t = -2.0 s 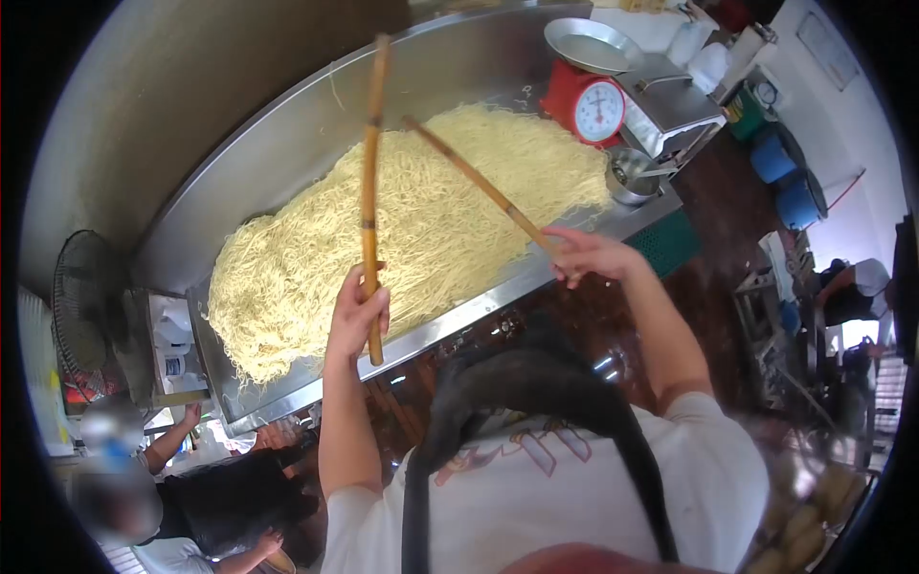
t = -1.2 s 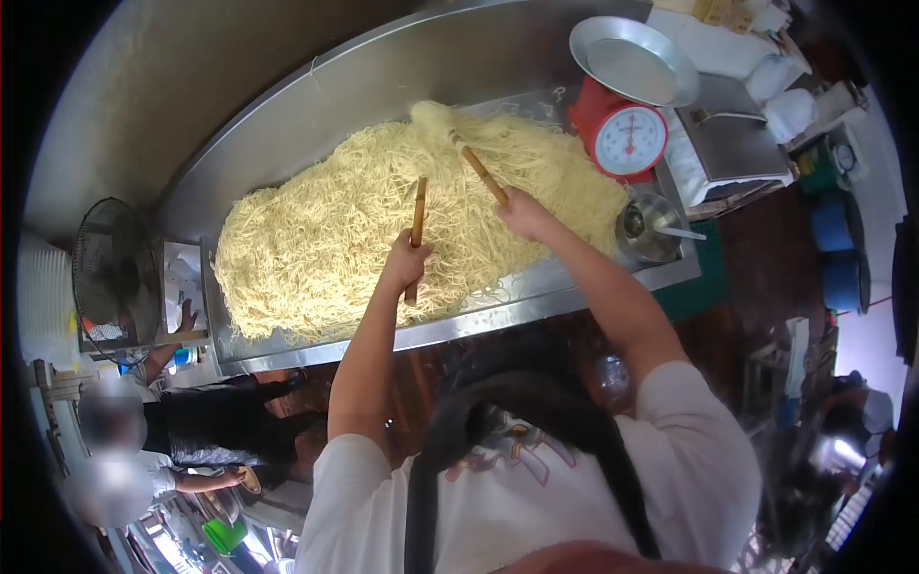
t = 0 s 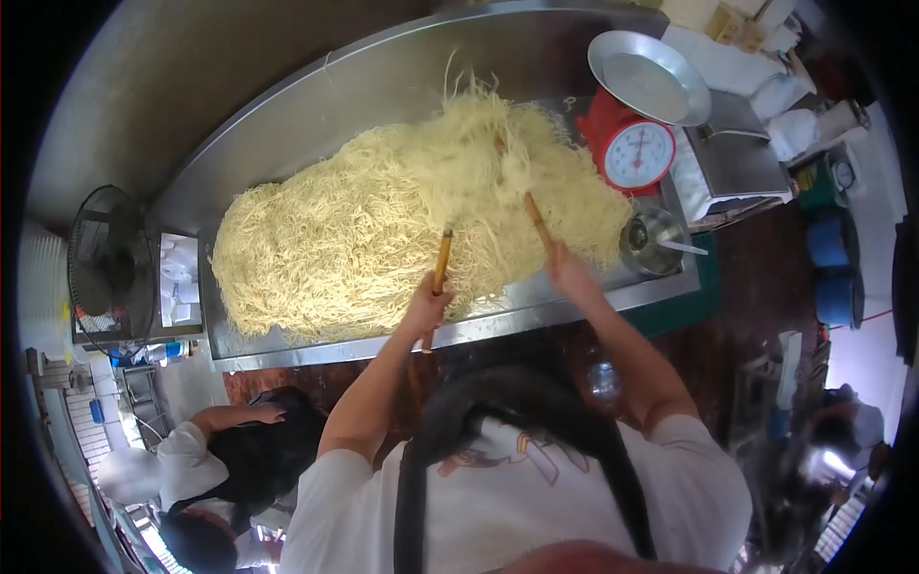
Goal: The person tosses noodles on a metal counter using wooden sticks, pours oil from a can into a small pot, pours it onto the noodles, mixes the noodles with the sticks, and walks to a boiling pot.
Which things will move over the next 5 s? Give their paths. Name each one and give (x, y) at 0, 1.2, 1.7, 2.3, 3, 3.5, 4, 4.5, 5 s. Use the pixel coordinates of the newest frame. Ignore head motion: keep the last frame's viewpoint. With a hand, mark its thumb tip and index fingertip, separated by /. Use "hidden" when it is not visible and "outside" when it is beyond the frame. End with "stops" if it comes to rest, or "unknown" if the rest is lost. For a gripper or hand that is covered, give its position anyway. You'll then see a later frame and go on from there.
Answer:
wooden stick: (442, 261) (503, 237) (453, 279) (393, 306) (360, 315) stops
wooden stick: (536, 218) (557, 217) (619, 272) (656, 312) (544, 322) (549, 331) (543, 331) stops
left hand: (454, 292)/(446, 276) (519, 260)/(509, 249) (440, 341)/(431, 316) (350, 375)/(349, 339) (338, 377)/(331, 356) (329, 377)/(322, 342) (330, 371)/(322, 343) (333, 371)/(325, 345) (338, 373)/(328, 344)
right hand: (545, 258)/(551, 249) (563, 264)/(568, 254) (647, 334)/(650, 328) (685, 393)/(696, 378) (590, 389)/(597, 360) (596, 395)/(607, 367) (580, 376)/(590, 365) stops

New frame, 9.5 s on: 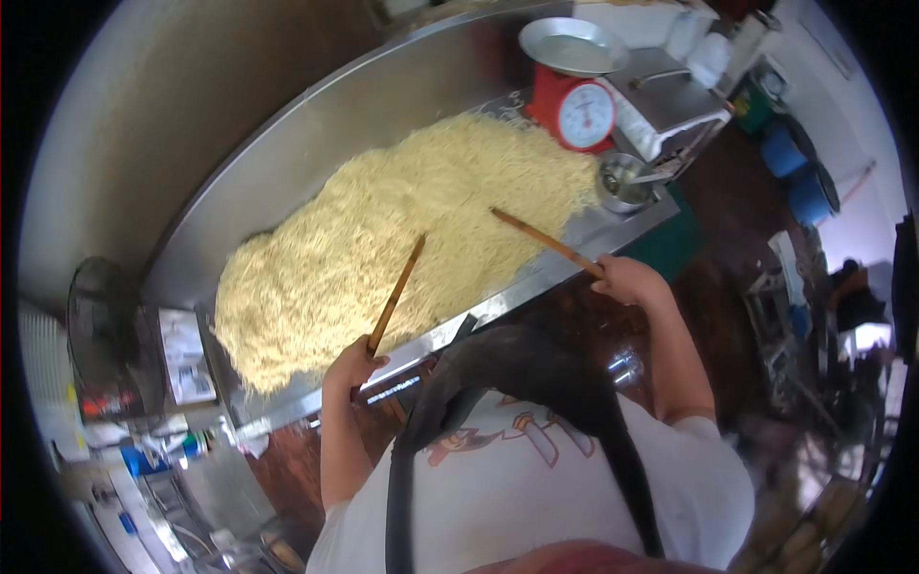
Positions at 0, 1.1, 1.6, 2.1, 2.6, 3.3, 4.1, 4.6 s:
wooden stick: (395, 296) (424, 229) (419, 262) (485, 199) (418, 285) (412, 253) (429, 248) (299, 284)
wooden stick: (549, 241) (450, 207) (538, 179) (526, 163) (591, 212) (545, 182) (471, 210) (533, 184)
pile of yellow noodles: (398, 241) (397, 233) (413, 220) (426, 221) (411, 232) (382, 250) (393, 239) (377, 248)
left hand: (386, 360)/(371, 345) (440, 245)/(429, 235) (414, 313)/(405, 295) (497, 221)/(485, 212) (404, 337)/(400, 312) (396, 291)/(399, 274) (441, 270)/(430, 253) (280, 344)/(281, 314)
right hand: (596, 287)/(601, 271) (469, 232)/(477, 228) (584, 224)/(577, 210) (535, 195)/(542, 203) (633, 260)/(631, 253) (605, 261)/(614, 245) (481, 231)/(487, 229) (590, 231)/(596, 217)

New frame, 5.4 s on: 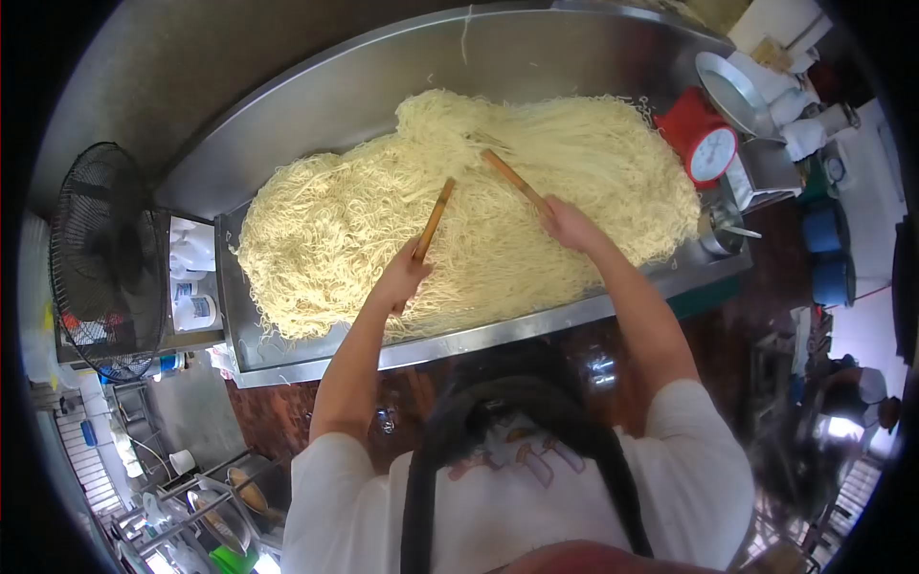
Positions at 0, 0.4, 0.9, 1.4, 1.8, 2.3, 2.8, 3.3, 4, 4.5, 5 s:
wooden stick: (431, 230) (448, 230) (392, 246) (361, 243) (363, 342) (401, 316) (419, 330) (420, 330) (422, 336) (416, 337) (390, 338)
wooden stick: (518, 184) (558, 166) (492, 188) (481, 171) (612, 286) (620, 302) (628, 305) (624, 306) (624, 310) (616, 303) (561, 264)
left hand: (431, 268)/(426, 249) (439, 281)/(426, 246) (400, 277)/(390, 253) (376, 273)/(370, 249) (343, 416)/(342, 390) (390, 379)/(379, 362) (421, 393)/(398, 379) (423, 392)/(399, 379) (426, 398)/(402, 388) (419, 400)/(399, 385) (379, 419)/(364, 387)
right hand: (546, 221)/(548, 212) (578, 228)/(579, 217) (512, 213)/(513, 206) (505, 240)/(515, 232) (653, 357)/(657, 339) (646, 372)/(651, 345) (650, 368)/(656, 347) (642, 370)/(651, 352) (641, 378)/(649, 358) (637, 369)/(644, 363) (626, 322)/(625, 307)

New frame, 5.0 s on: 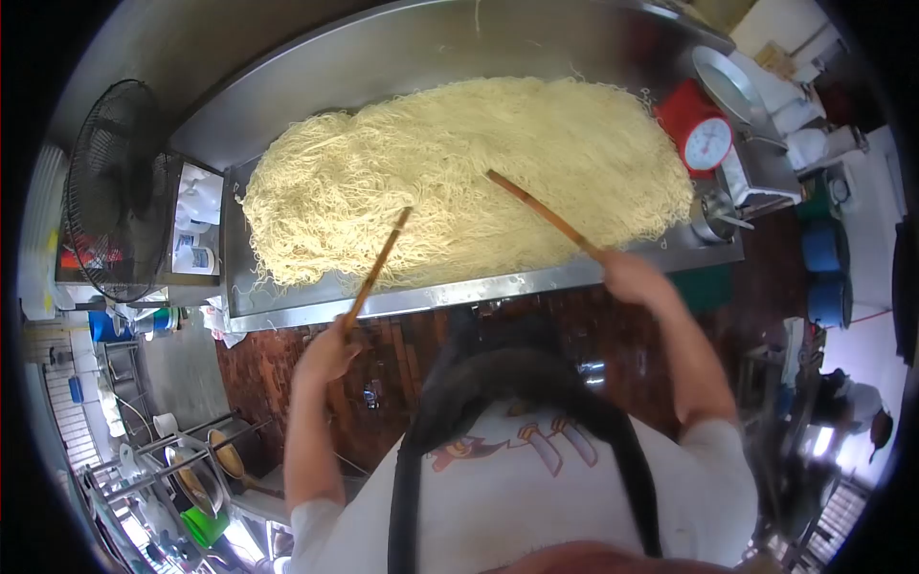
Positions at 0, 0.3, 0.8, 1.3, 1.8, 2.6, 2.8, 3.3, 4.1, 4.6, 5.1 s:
wooden stick: (376, 271) (409, 225) (359, 231) (471, 215) (458, 267) (303, 267) (360, 259) (337, 241) (293, 218) (313, 191) (284, 195)
wooden stick: (546, 214) (491, 175) (535, 164) (577, 170) (582, 244) (687, 278) (639, 224) (406, 213) (544, 130) (396, 157) (451, 135)
pile of yellow noodles: (464, 179) (460, 181) (458, 163) (477, 178) (493, 181) (458, 194) (426, 202) (397, 200) (390, 189) (402, 174) (376, 170)
left hand: (355, 350)/(345, 318) (421, 253)/(410, 236) (368, 275)/(360, 251) (471, 256)/(462, 229) (444, 318)/(440, 291) (292, 341)/(292, 306) (345, 309)/(350, 278) (332, 280)/(333, 254) (283, 268)/(283, 237) (310, 225)/(306, 207) (263, 248)/(267, 220)
right hand: (607, 274)/(607, 262) (514, 224)/(520, 216) (581, 238)/(582, 221) (603, 229)/(601, 212) (601, 286)/(601, 273) (733, 357)/(738, 336) (695, 335)/(705, 314) (426, 258)/(437, 249) (645, 271)/(650, 226) (405, 170)/(411, 165) (480, 184)/(494, 171)

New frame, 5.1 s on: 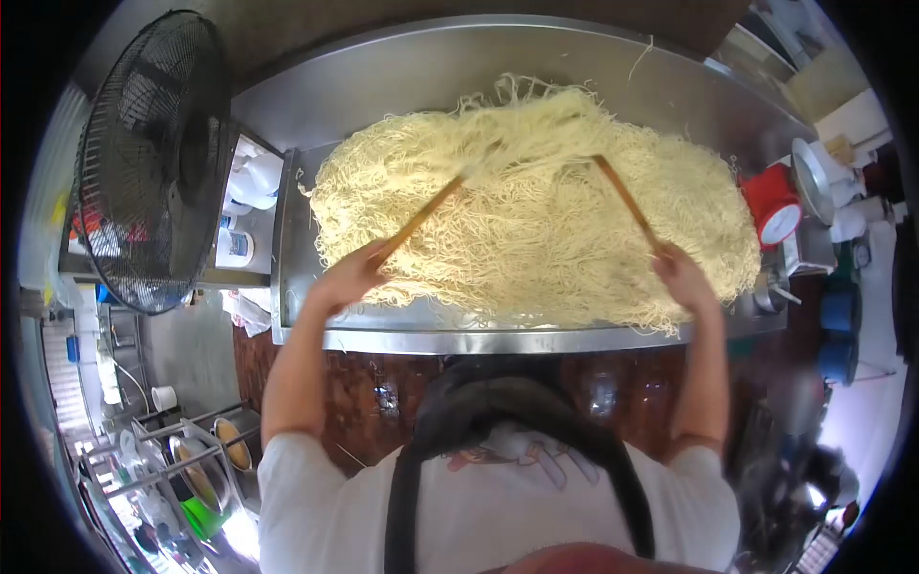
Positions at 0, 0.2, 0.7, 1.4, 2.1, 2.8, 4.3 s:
wooden stick: (421, 217) (322, 221) (317, 247) (327, 237) (355, 257) (326, 311) (348, 322)
wooden stick: (626, 199) (696, 243) (479, 192) (502, 179) (429, 243) (451, 271) (531, 329)
pile of yellow noodles: (534, 211) (510, 214) (475, 214) (466, 208) (477, 214) (451, 219) (494, 251)
left hand: (388, 281)/(390, 243) (304, 286)/(311, 252) (285, 300)/(292, 271) (307, 295)/(308, 268) (359, 295)/(355, 272) (308, 365)/(309, 348) (325, 399)/(318, 367)
right hand: (653, 262)/(659, 247) (738, 346)/(744, 324) (518, 239)/(528, 232) (535, 254)/(545, 237) (436, 276)/(444, 271) (493, 327)/(499, 311) (607, 397)/(606, 373)

